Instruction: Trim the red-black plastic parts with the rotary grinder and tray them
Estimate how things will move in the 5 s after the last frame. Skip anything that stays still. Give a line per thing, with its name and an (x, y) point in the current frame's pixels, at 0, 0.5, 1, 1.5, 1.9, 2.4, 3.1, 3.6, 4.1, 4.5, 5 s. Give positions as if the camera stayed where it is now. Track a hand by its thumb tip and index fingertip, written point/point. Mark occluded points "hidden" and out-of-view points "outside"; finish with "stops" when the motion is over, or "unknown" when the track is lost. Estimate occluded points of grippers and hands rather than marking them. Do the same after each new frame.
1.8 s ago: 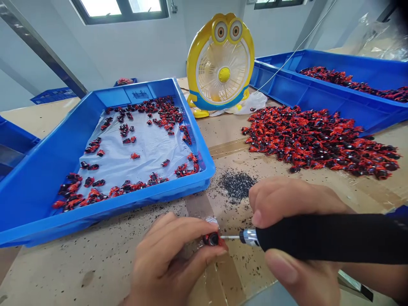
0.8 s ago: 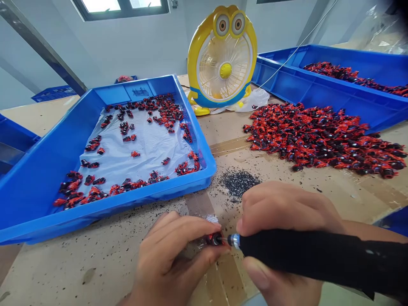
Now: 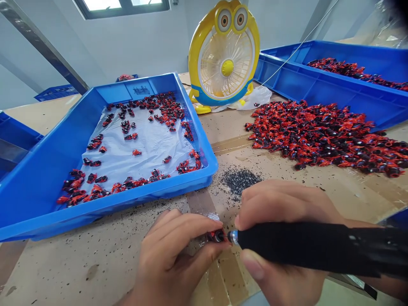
black rotary grinder: (303, 246) (324, 236) (326, 234) (318, 247) (310, 258) (308, 260) (305, 255) (315, 240) (326, 223) (322, 227) (316, 256)
red-black plastic part: (217, 235) (214, 235) (215, 236) (213, 234) (214, 235) (215, 234) (213, 231) (211, 231) (209, 233) (201, 220) (204, 216)
left hand: (219, 228)/(221, 231) (225, 232)/(219, 229) (227, 237)/(220, 229) (221, 229)/(219, 228) (217, 228)/(220, 227) (219, 225)/(220, 229) (217, 224)/(218, 226) (222, 227)/(219, 223) (211, 233)/(213, 226) (207, 218)/(205, 215) (209, 216)/(211, 213)
right hand: (242, 250)/(245, 233) (258, 253)/(255, 225) (267, 251)/(261, 225) unknown

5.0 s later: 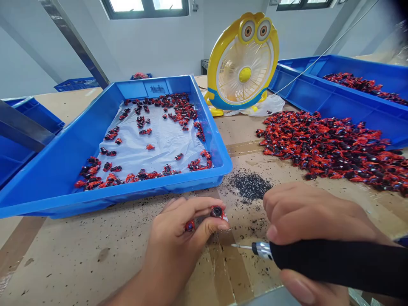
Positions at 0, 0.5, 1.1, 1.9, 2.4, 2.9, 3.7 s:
black rotary grinder: (338, 251) (331, 278) (325, 255) (311, 256) (300, 241) (316, 217) (341, 239)
red-black plastic part: (217, 212) (219, 216) (220, 217) (223, 220) (224, 223) (219, 218) (217, 221)
left hand: (221, 213)/(224, 210) (219, 210)/(224, 210) (223, 211)/(225, 212) (215, 213)/(228, 214) (214, 214)/(229, 220) (215, 214)/(225, 215) (211, 218)/(220, 217)

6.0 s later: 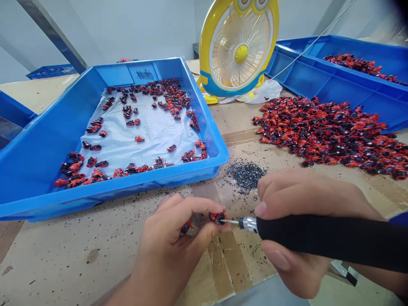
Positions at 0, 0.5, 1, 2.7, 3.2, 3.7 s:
black rotary grinder: (319, 235) (300, 216) (341, 220) (369, 220) hidden hidden
red-black plastic part: (217, 218) (216, 212) (215, 212) hidden hidden (232, 258)
left hand: (206, 217)/(223, 216) (208, 212)/(221, 212) (220, 217)/(222, 209) unknown
right hand: (259, 236)/(258, 222) (245, 215)/(245, 212) (274, 233)/(285, 208) (287, 236)/(302, 211) unknown

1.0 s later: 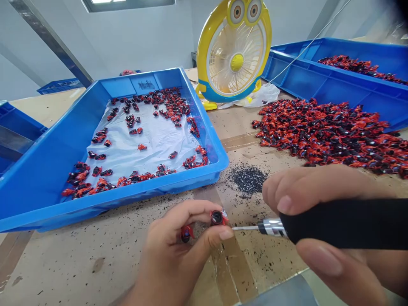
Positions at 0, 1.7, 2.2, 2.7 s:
black rotary grinder: (338, 224) (364, 224) hidden hidden
red-black plastic part: (217, 218) hidden hidden (235, 265)
right hand: (275, 239)/(283, 213) (287, 242)/(299, 217) unknown

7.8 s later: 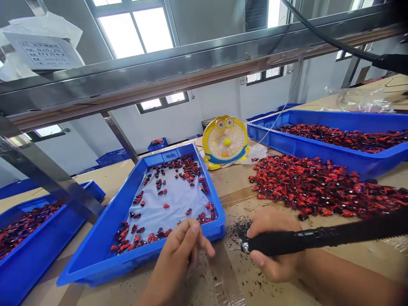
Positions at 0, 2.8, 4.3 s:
black rotary grinder: (290, 242) (268, 261) (268, 280)
red-black plastic part: hidden (218, 266) (225, 272)
left hand: (203, 220)/(199, 239) (226, 267)/(225, 258) (230, 274)/(232, 264)
right hand: (249, 252)/(248, 236) (249, 271)/(250, 254) (233, 297)/(244, 276)

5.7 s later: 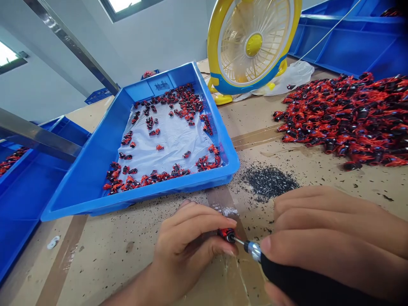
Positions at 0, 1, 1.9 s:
right hand: (253, 276)/(272, 261) (254, 268)/(274, 263) (223, 291)/(255, 268)

